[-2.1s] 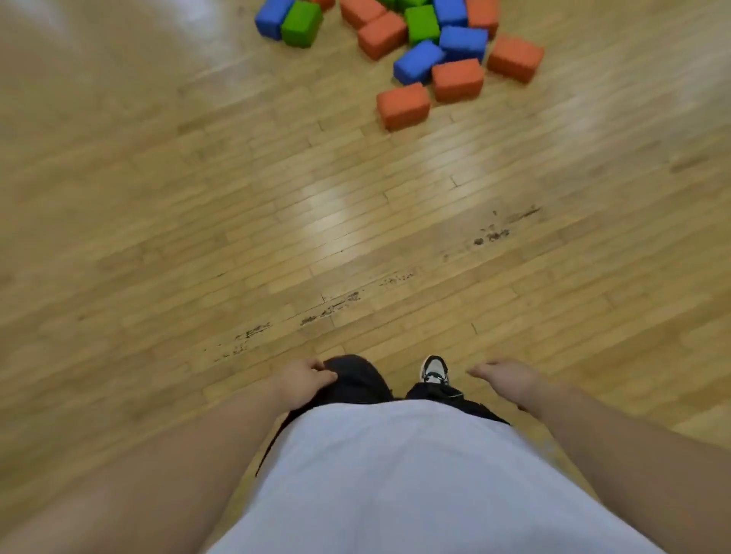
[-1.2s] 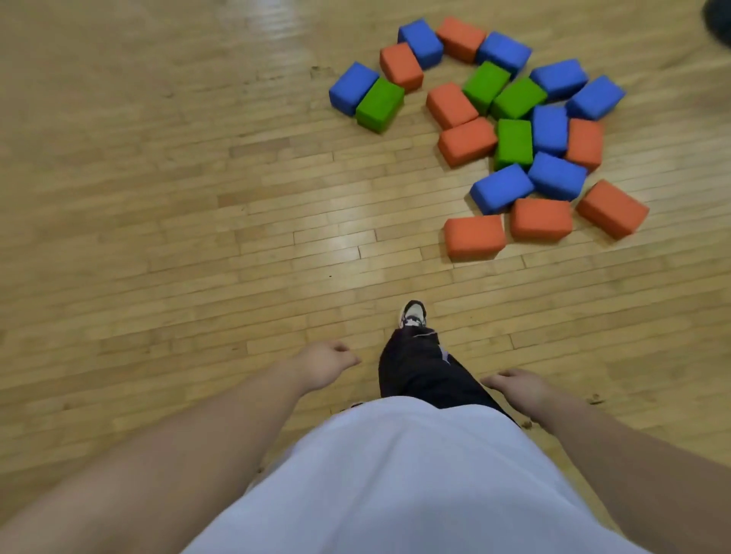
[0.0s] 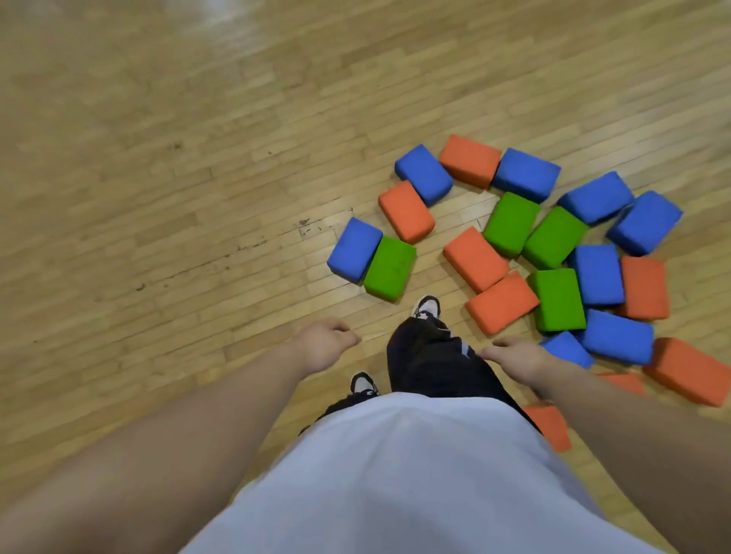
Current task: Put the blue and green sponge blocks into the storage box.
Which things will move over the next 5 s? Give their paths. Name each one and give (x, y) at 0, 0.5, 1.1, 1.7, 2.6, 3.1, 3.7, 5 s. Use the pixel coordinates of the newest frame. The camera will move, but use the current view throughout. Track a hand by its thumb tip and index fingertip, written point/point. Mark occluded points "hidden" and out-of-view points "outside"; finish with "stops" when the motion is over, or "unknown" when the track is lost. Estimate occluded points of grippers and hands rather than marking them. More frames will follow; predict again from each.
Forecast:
blue sponge block: (354, 249) (354, 249) (355, 246) (357, 240) (376, 195) (425, 178) outside hidden
green sponge block: (389, 268) (389, 268) (388, 263) (391, 262) (415, 230) (463, 287) outside hidden
left hand: (359, 334)/(350, 334) (321, 200)/(312, 201) (357, 228)/(347, 215) (360, 230)/(354, 207) (387, 190)/(402, 165) (440, 183)/(488, 167) outside unknown
right hand: (475, 351)/(492, 343) (417, 176)/(435, 173) (385, 251)/(415, 258) (393, 255)/(418, 253) (416, 218)/(445, 210) (465, 269)/(526, 281) outside unknown

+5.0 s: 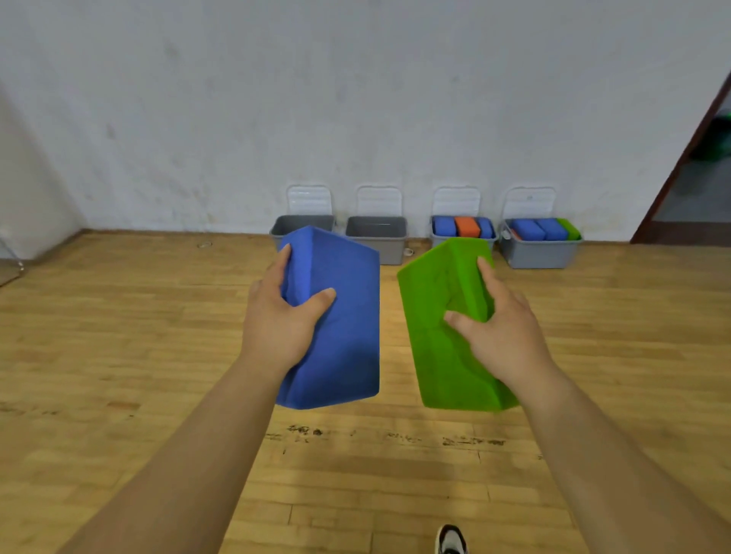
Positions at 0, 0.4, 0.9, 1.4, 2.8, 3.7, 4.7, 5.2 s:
blue sponge block: (329, 318) (361, 227) (345, 185) (337, 161) (366, 200) (383, 256) stops
green sponge block: (455, 324) (443, 234) (405, 192) (387, 172) (393, 202) (396, 246) stops
left hand: (330, 285)/(284, 240) (357, 210)/(323, 186) (340, 174)/(317, 161) (336, 154)/(323, 143) (365, 196)/(359, 194) (371, 231)/(365, 235) (370, 174)/(367, 180) (385, 211)/(387, 220)
right hand: (448, 308)/(485, 252) (437, 224)/(458, 189) (400, 185)/(413, 161) (384, 165)/(398, 149) (390, 198)/(398, 192) (387, 226)/(394, 226) (396, 174)/(400, 180) (369, 191)/(365, 200)

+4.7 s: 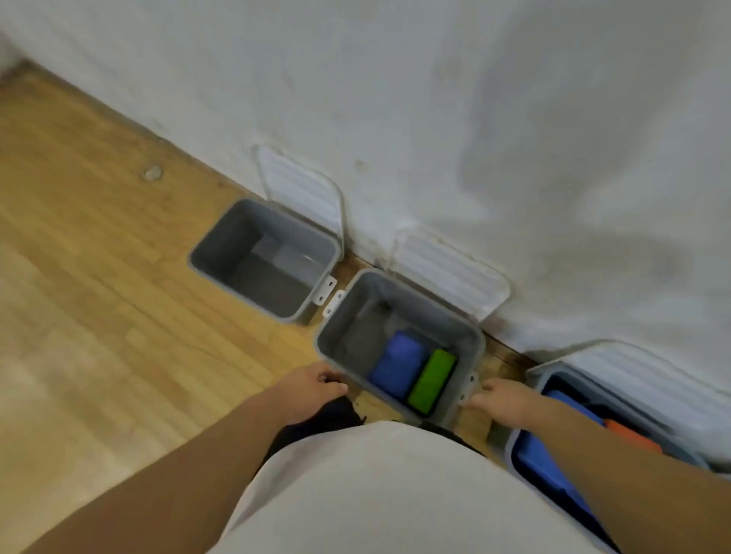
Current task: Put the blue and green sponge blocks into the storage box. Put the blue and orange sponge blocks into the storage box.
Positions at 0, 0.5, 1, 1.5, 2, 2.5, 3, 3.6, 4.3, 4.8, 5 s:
left hand: (346, 384)/(337, 375) outside outside outside outside unknown
right hand: (459, 399)/(475, 388) outside/(255, 509) outside outside outside unknown

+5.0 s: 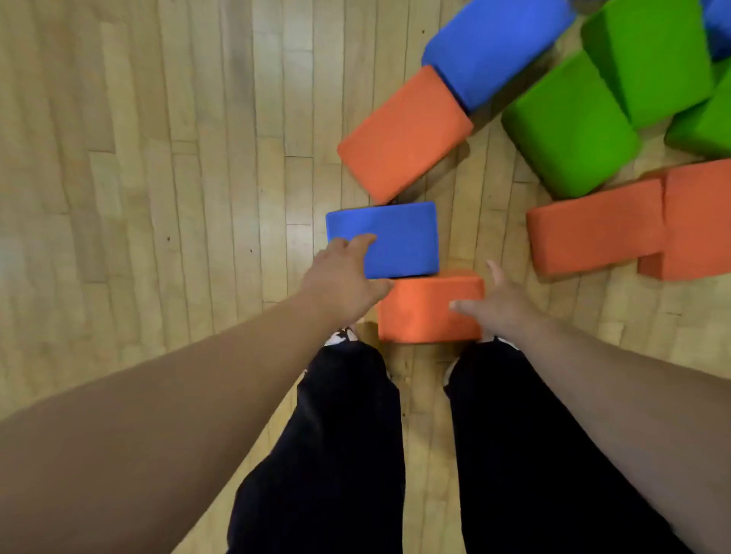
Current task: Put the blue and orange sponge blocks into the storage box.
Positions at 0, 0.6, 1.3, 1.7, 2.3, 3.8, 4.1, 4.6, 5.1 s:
blue sponge block: (385, 240) (379, 275) (463, 361) hidden hidden hidden hidden hidden hidden
orange sponge block: (429, 308) (420, 329) (544, 385) hidden hidden hidden hidden hidden hidden
left hand: (390, 278)/(369, 231) (369, 281)/(376, 232) (485, 369)/(462, 280) unknown
right hand: (447, 302)/(491, 257) (447, 328)/(478, 298) (579, 390)/(611, 355) unknown

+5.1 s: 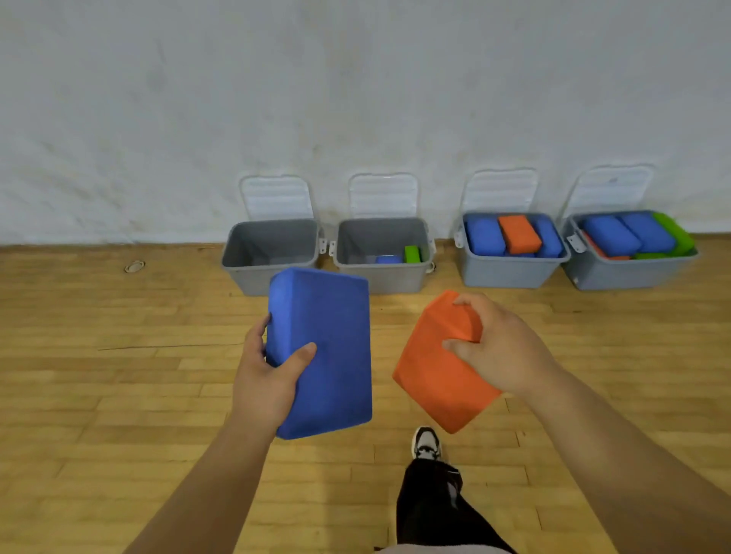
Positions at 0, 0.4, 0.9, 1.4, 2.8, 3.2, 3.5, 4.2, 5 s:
blue sponge block: (322, 352) (322, 240) (326, 184) (338, 191) (390, 264) stops
orange sponge block: (445, 362) (408, 234) (396, 200) (388, 213) (359, 262) stops
left hand: (312, 341)/(272, 312) (316, 215)/(281, 207) (321, 159)/(302, 151) (336, 170)/(321, 166) (382, 256)/(374, 249) (378, 264)/(374, 258) (360, 219)/(355, 225) (339, 168)/(334, 178) (427, 289)/(434, 306)
right hand: (443, 341)/(452, 300) (401, 201)/(403, 177) (388, 163)/(396, 150) (384, 181)/(389, 175) (396, 257)/(399, 248) (399, 264)/(402, 255) (383, 221)/(394, 223) (393, 163)/(405, 170) (373, 229)/(365, 238)

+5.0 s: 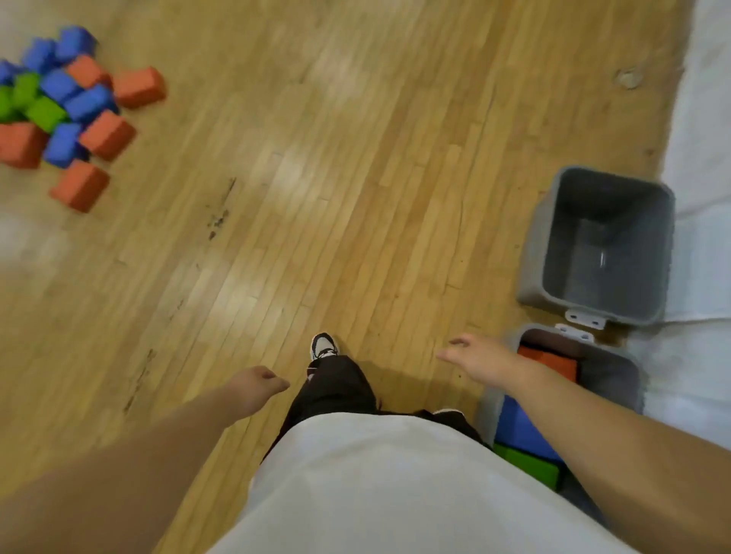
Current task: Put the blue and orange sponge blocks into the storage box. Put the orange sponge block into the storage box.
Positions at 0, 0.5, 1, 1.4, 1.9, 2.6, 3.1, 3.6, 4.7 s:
left hand: (289, 382)/(275, 383) (196, 335)/(193, 339) (101, 263)/(109, 278) outside/(2, 322) outside outside outside outside outside/(4, 121)
right hand: (432, 349)/(448, 340) (303, 289)/(333, 282) (184, 190)/(211, 187) outside/(17, 174) outside outside outside outside (6, 142)/(35, 142)

